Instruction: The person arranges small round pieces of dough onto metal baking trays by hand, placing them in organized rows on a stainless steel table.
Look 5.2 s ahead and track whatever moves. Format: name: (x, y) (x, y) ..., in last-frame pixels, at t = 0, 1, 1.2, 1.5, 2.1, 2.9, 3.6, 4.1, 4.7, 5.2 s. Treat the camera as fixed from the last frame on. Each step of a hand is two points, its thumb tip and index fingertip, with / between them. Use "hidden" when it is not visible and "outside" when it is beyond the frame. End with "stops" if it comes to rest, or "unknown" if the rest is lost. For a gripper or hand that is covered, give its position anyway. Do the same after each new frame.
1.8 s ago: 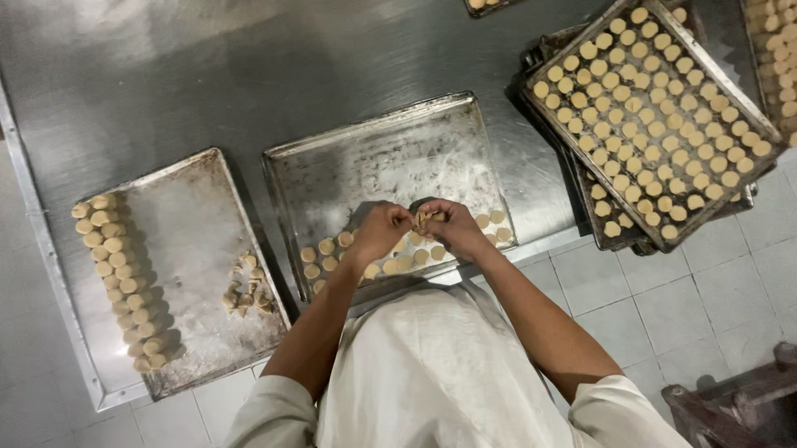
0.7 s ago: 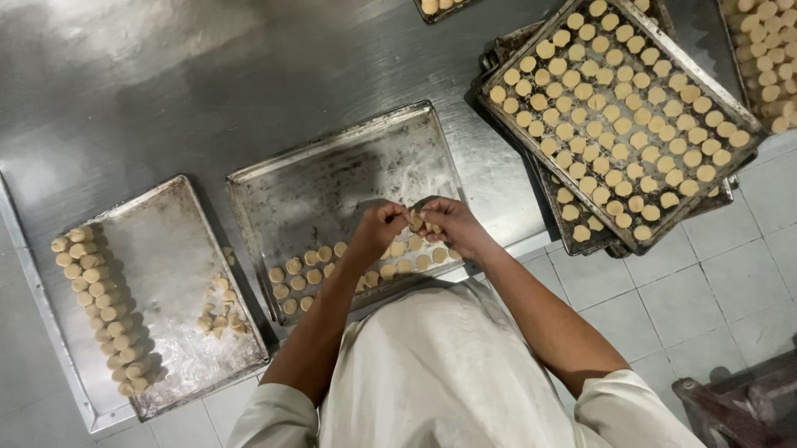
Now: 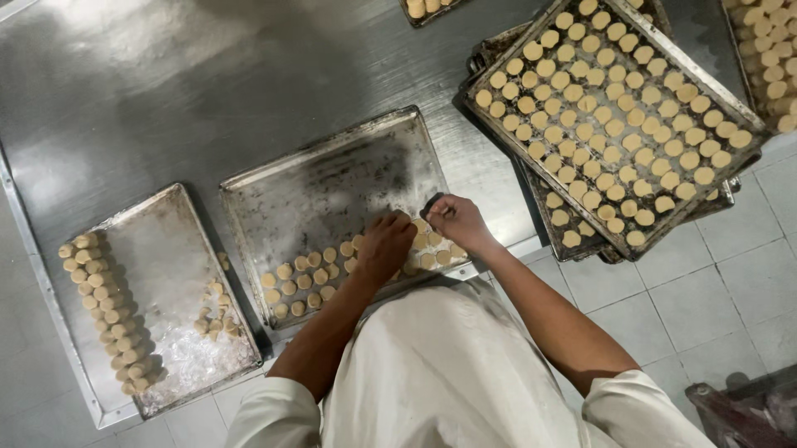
small stack of dough rounds: (438, 215) (434, 215) (435, 204) (445, 204) (466, 211) (427, 198) (422, 203) (406, 210) (400, 220) (370, 225)
left hand: (407, 237)/(408, 236) (401, 219)/(396, 221) (419, 216)/(416, 217) (439, 210)/(435, 210) (440, 211)/(436, 213) (422, 199)/(417, 207) (406, 204)/(407, 205) (374, 219)/(369, 219) (378, 222)/(375, 224) (358, 228)/(360, 225)
right hand: (429, 216)/(433, 219) (430, 212)/(434, 212) (435, 205)/(426, 189) (446, 204)/(448, 196) (464, 212)/(464, 214) (437, 202)/(429, 202) (427, 203)/(427, 195) (406, 215)/(403, 200) (401, 220)/(398, 207) (376, 226)/(371, 216)

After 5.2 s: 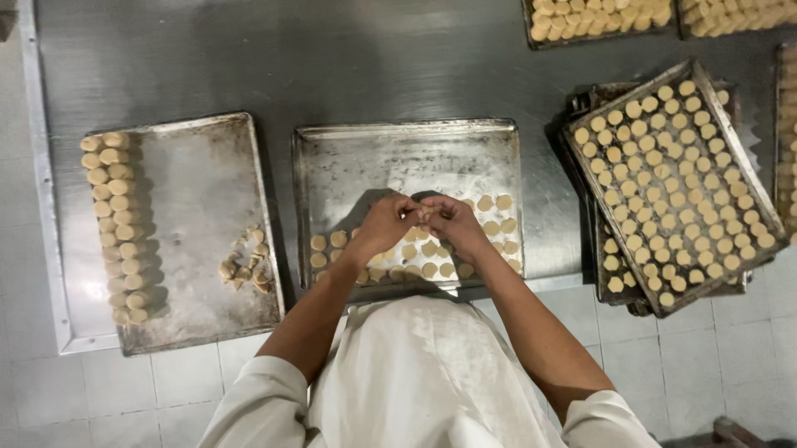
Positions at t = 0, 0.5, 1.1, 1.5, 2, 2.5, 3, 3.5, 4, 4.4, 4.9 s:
small stack of dough rounds: (423, 214) (404, 211) (373, 212) (366, 222) (355, 224) (327, 227) (331, 202) hidden hidden hidden hidden
small stack of dough rounds: hidden hidden hidden hidden hidden hidden hidden hidden (130, 320) (144, 306) (196, 297)
left hand: (415, 214)/(414, 211) (400, 210)/(395, 208) (361, 208)/(361, 208) (338, 213)/(335, 213) (314, 215)/(311, 218) (310, 212)/(308, 212) (311, 201)/(305, 200) (154, 299)/(133, 293) (150, 320)/(122, 309) (149, 303)/(139, 303) (212, 294)/(194, 288)
right hand: (428, 217)/(424, 206) (407, 217)/(405, 204) (385, 214)/(389, 208) (364, 217)/(366, 217) (354, 215)/(355, 217) (335, 235)/(338, 236) (339, 204)/(342, 199) (295, 230)/(295, 223) (294, 252)/(292, 245) (306, 253)/(303, 246) (315, 239)/(315, 231)

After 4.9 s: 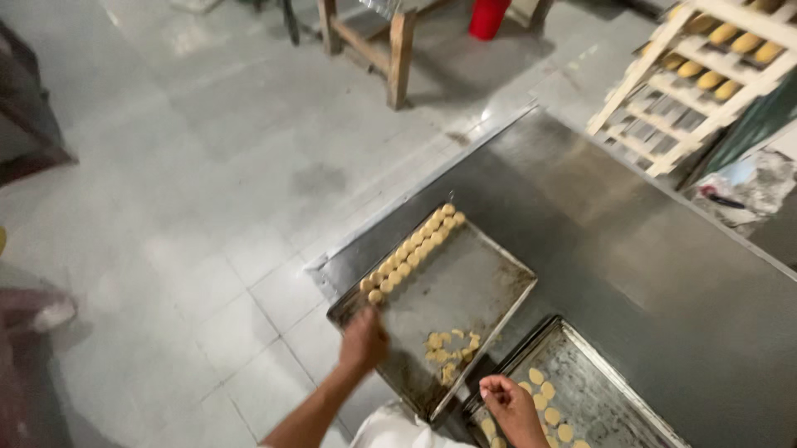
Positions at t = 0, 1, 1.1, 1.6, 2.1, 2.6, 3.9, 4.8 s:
small stack of dough rounds: (370, 319) (531, 378) (530, 384) (554, 400) (568, 417) (571, 441) (587, 438) outside
left hand: (380, 329)/(375, 312) (527, 374)/(527, 370) (527, 375)/(526, 375) (550, 392)/(545, 389) (548, 393)/(544, 389) (546, 411)/(550, 410) (564, 410)/(554, 402) outside
right hand: (482, 382)/(481, 375) (525, 382)/(529, 368) (530, 383)/(531, 372) (552, 397)/(547, 397) (561, 417)/(565, 405) (573, 441)/(570, 430) (579, 436)/(581, 423) outside

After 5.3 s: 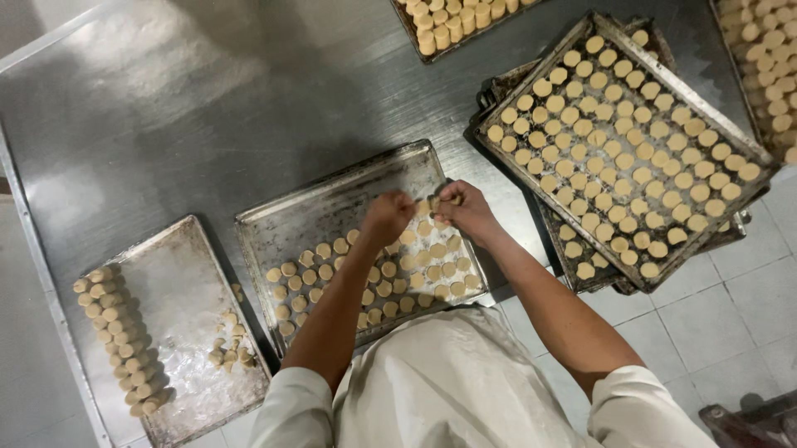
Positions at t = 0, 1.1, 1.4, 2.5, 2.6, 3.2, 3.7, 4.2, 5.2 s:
small stack of dough rounds: (440, 203) (455, 185) (421, 187) (414, 198) (406, 200) (388, 202) (377, 210) (347, 221) (314, 226)
left hand: (419, 208)/(413, 209) (419, 184)/(417, 185) (415, 189)/(415, 191) (390, 197)/(392, 196) (384, 199)/(385, 200) (375, 210)/(374, 210) (364, 214)/(363, 211) (334, 223)/(337, 219) (287, 234)/(284, 235)
right hand: (436, 207)/(440, 200) (447, 187)/(451, 186) (427, 191)/(426, 191) (415, 191)/(416, 183) (406, 196)/(408, 193) (389, 206)/(379, 192) (381, 208)/(376, 197) (357, 219)/(354, 210) (316, 226)/(319, 218)

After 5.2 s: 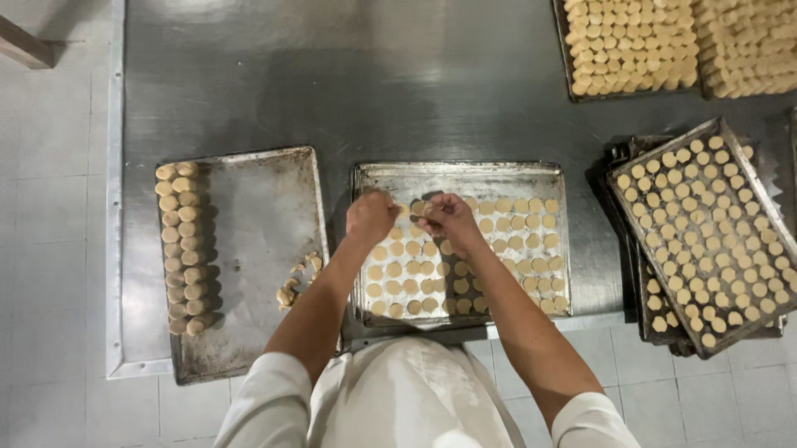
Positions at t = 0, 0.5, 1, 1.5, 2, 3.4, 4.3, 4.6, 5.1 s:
small stack of dough rounds: (426, 209) (414, 214) (407, 203) (428, 201) hidden hidden hidden hidden hidden
small stack of dough rounds: hidden hidden hidden hidden (176, 320) (447, 250) (499, 236) (473, 197) (475, 184)
left hand: (399, 207)/(392, 207) (386, 208)/(378, 208) (377, 197)/(373, 196) (385, 209)/(376, 207) (191, 304)/(171, 302) (443, 255)/(437, 258) (445, 199)/(443, 198) (455, 200)/(451, 197) (460, 186)/(452, 187)
right hand: (428, 209)/(432, 203) (415, 212)/(417, 211) (407, 204)/(409, 204) (428, 205)/(423, 196) (432, 203)/(429, 189) (452, 251)/(443, 246) (496, 240)/(495, 226) (469, 204)/(467, 192) (474, 191)/(472, 181)

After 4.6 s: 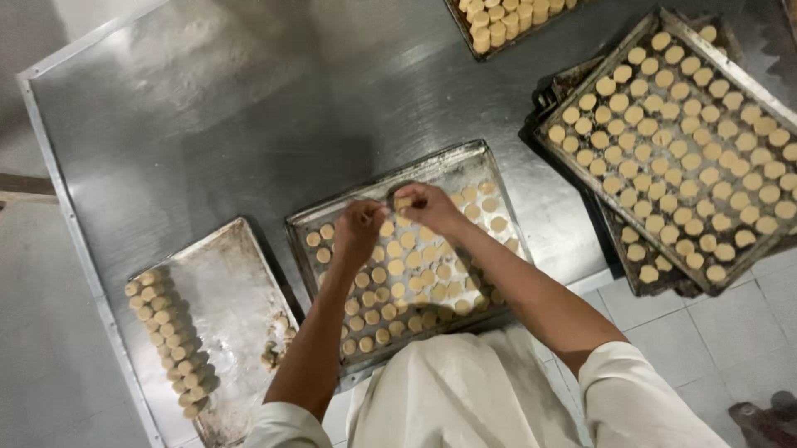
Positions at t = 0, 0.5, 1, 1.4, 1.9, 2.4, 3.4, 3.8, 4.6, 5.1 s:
metal baking tray with rows of dough rounds: (408, 251) (408, 251) (408, 251) (408, 251) (408, 251) (408, 251) (422, 241) (404, 260) (634, 227) (653, 170)
small stack of dough rounds: (403, 203) (401, 189) (422, 189) (435, 181) (465, 180) (482, 171) (558, 245) (544, 285) (686, 383) (636, 307)
left hand: (382, 215)/(379, 212) (387, 196)/(380, 198) (414, 190)/(409, 192) (430, 181)/(422, 187) (441, 178)/(436, 178) (458, 171)/(452, 173) (335, 321)/(326, 315) (307, 289)/(301, 288) (531, 115)/(512, 126) (552, 119)/(544, 111)
right hand: (400, 213)/(396, 199) (400, 198)/(399, 186) (423, 196)/(419, 185) (436, 188)/(435, 174) (462, 182)/(468, 179) (483, 171)/(487, 172) (543, 246)/(548, 246) (529, 293)/(529, 288) (661, 368)/(666, 371) (629, 310)/(631, 294)

